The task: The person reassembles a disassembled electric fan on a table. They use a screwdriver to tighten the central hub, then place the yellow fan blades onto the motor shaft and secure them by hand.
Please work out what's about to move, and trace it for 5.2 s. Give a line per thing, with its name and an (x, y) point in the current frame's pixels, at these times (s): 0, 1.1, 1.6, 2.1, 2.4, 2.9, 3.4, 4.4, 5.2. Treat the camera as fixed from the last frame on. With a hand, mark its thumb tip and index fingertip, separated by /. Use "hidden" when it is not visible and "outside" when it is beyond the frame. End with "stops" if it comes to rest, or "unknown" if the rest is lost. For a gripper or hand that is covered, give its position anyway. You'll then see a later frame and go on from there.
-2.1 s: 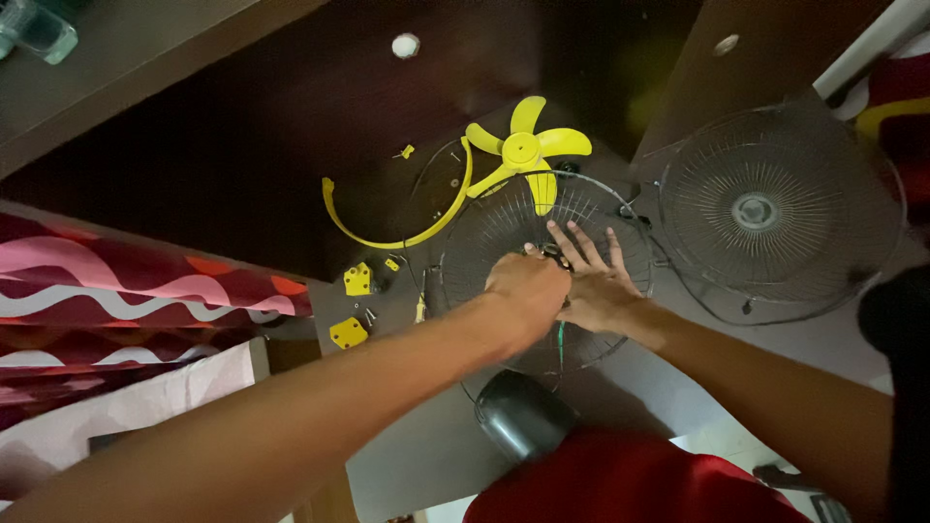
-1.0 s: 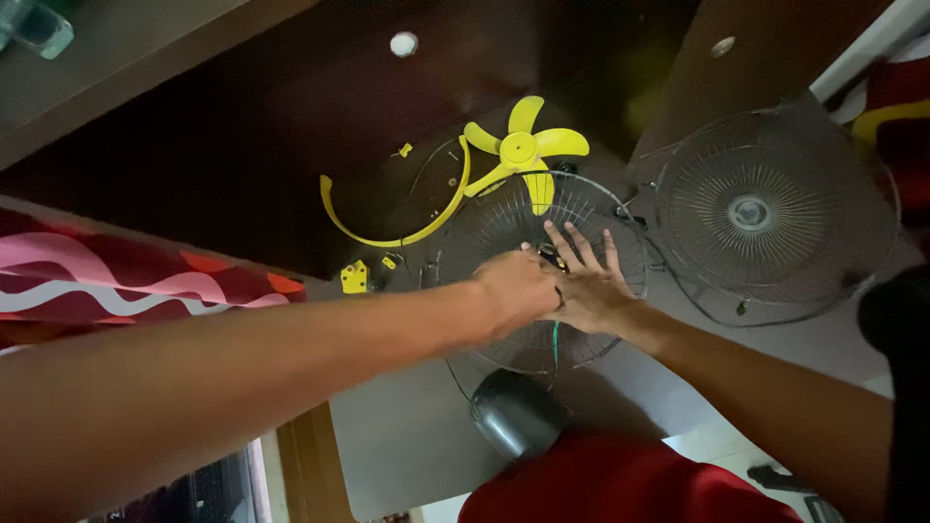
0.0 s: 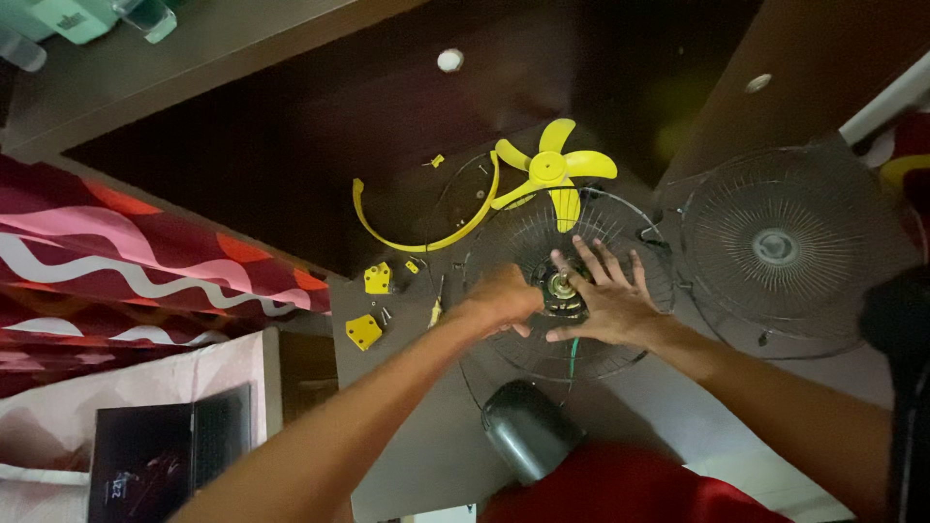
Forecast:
left hand: (539, 301)/(522, 310) (541, 311)/(524, 310) (530, 291)/(531, 299) (518, 299)/(512, 309) (535, 299)/(510, 294) (541, 298)/(523, 286) (537, 297)/(526, 282) (540, 292)/(538, 284) (535, 290)/(539, 278)
right hand: (552, 343)/(557, 256) (553, 350)/(553, 255) (555, 349)/(554, 254) (553, 349)/(552, 253) (553, 349)/(554, 253) (553, 349)/(553, 253) (554, 352)/(553, 257) (562, 347)/(557, 254) (561, 344)/(571, 271)

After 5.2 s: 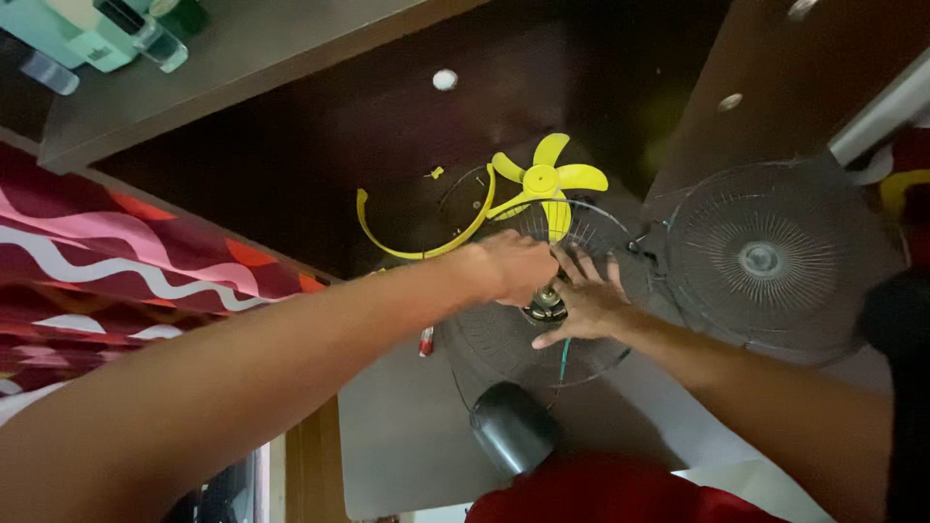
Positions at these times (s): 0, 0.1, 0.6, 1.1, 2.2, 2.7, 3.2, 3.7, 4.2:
left hand: (512, 297)/(518, 285) (517, 295)/(524, 283) (521, 299)/(519, 283) (507, 303)/(510, 291) (522, 310)/(521, 302) (517, 317)/(526, 308) (514, 324)/(509, 316) (518, 313)/(511, 316) (520, 315)/(516, 320)
right hand: (542, 352)/(554, 281) (540, 353)/(551, 283) (537, 356)/(537, 264) (535, 358)/(536, 263) (535, 357)/(542, 274) (538, 360)/(551, 276) (534, 358)/(535, 264) (519, 356)/(538, 262) (515, 354)/(539, 263)

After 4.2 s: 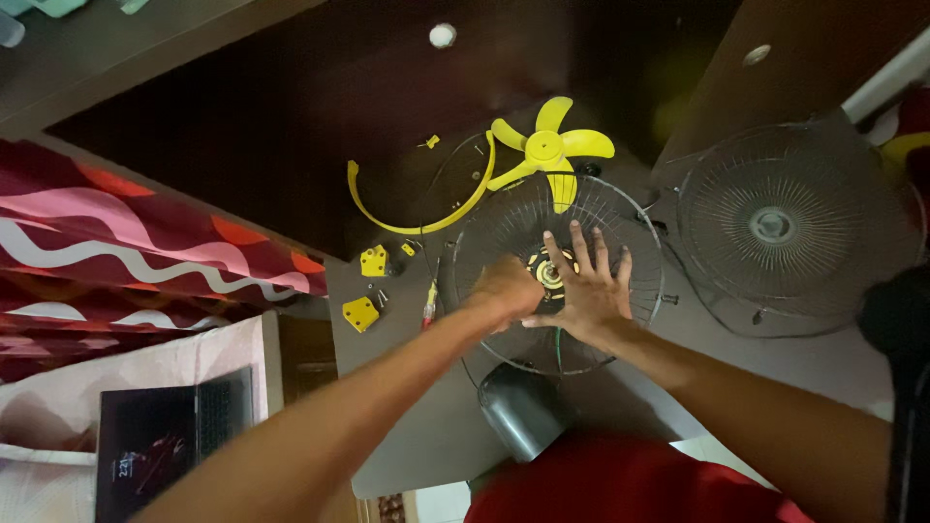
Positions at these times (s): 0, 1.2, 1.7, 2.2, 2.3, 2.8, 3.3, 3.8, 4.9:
left hand: (527, 290)/(522, 295) (524, 321)/(525, 310) (509, 321)/(508, 316) (517, 319)/(506, 314) (521, 316)/(513, 314) (522, 316)/(513, 318) (522, 331)/(513, 332) (522, 322)/(515, 322) (529, 275)/(529, 279)
right hand: (522, 330)/(547, 235) (533, 329)/(545, 235) (549, 322)/(545, 235) (543, 327)/(547, 234) (540, 328)/(546, 232) (538, 329)/(544, 235) (529, 320)/(555, 231) stops

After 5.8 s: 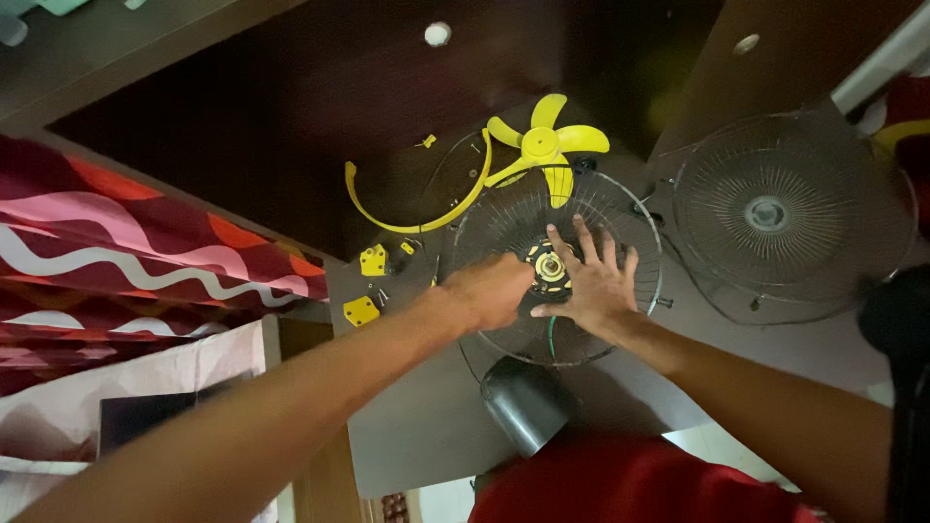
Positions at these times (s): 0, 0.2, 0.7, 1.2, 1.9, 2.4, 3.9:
left hand: (504, 311)/(509, 293) (500, 302)/(512, 293) (498, 308)/(520, 306) (528, 305)/(520, 292) (537, 286)/(530, 274) (538, 308)/(530, 281) (534, 295)/(533, 274)

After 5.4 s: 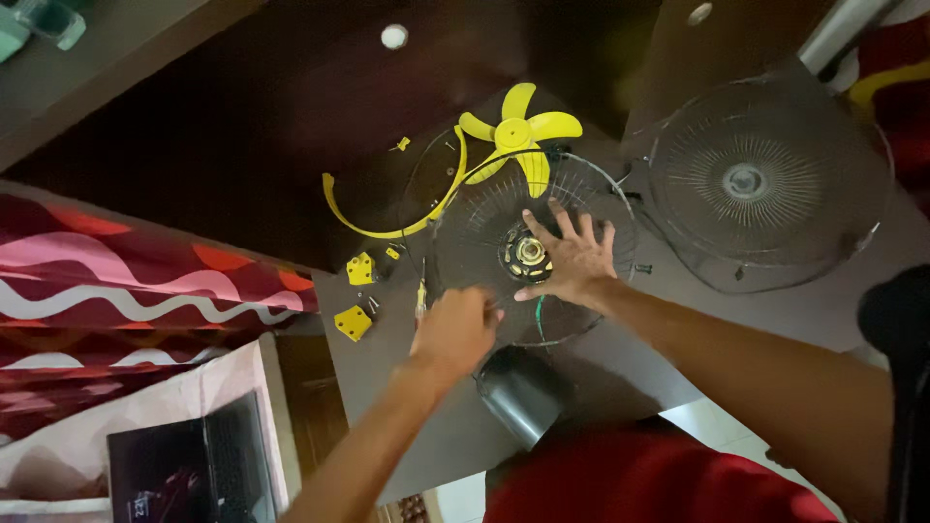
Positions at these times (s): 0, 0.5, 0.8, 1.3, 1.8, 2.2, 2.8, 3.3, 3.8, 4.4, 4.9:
yellow five-blade fan propeller: (513, 137) (513, 137) (513, 137) (513, 137) (513, 137) (513, 137) (513, 137) (496, 124) (494, 120) (484, 81) (480, 66)
orange-handled screwdriver: hidden (445, 367) (417, 363) (427, 355) (430, 350) (423, 347) (411, 342) stops
wire fan grille with motor: (530, 253) (532, 255) (526, 255) (520, 252) (537, 247) (532, 246) (505, 247) stops
left hand: (498, 314)/(485, 312) (453, 370)/(445, 371) (426, 369)/(419, 370) (431, 375)/(426, 361) (435, 361)/(430, 351) (448, 310)/(454, 316) (425, 324)/(436, 326) (417, 314)/(425, 314) (431, 306)/(433, 306) (416, 311)/(404, 309) (410, 303)/(395, 301)
right hand: (522, 308)/(526, 214) (524, 311)/(528, 217) (533, 311)/(534, 218) (576, 252)/(605, 177) (645, 253)/(634, 239) (621, 221)/(640, 207) (600, 151)/(624, 134) (514, 140)/(532, 96) (503, 148)/(483, 103) (499, 112)/(479, 59) (505, 96)/(478, 36)

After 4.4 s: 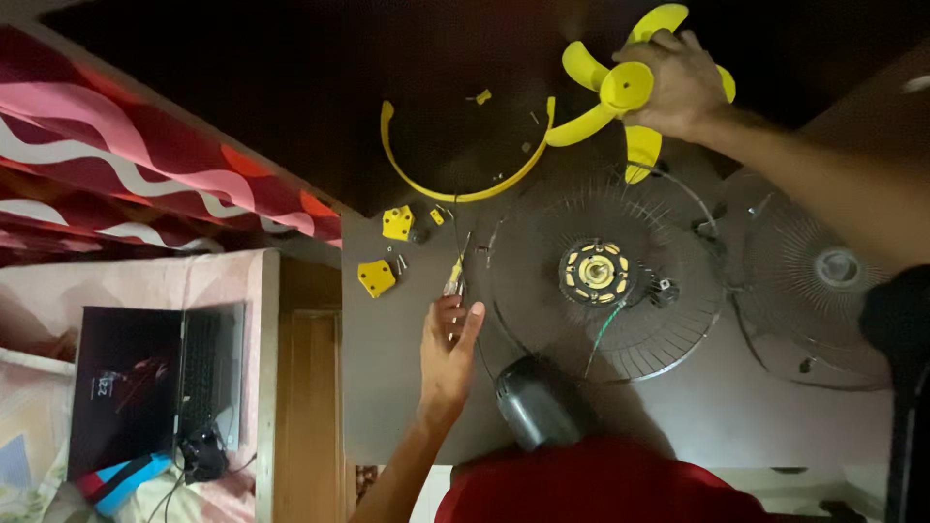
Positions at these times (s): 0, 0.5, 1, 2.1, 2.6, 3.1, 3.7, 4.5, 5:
yellow five-blade fan propeller: (626, 87) (662, 78) (599, 248) (604, 272) stops
left hand: (480, 309)/(460, 298) (483, 303)/(461, 291) (564, 252)/(529, 223) (584, 271)/(569, 268) (587, 266)/(573, 263) stops
right hand: (622, 124)/(624, 59) (660, 116)/(664, 41) (600, 293)/(598, 219) (626, 261)/(645, 262) (621, 258)/(614, 261) (623, 254)/(622, 253) (626, 252)/(622, 250) stops

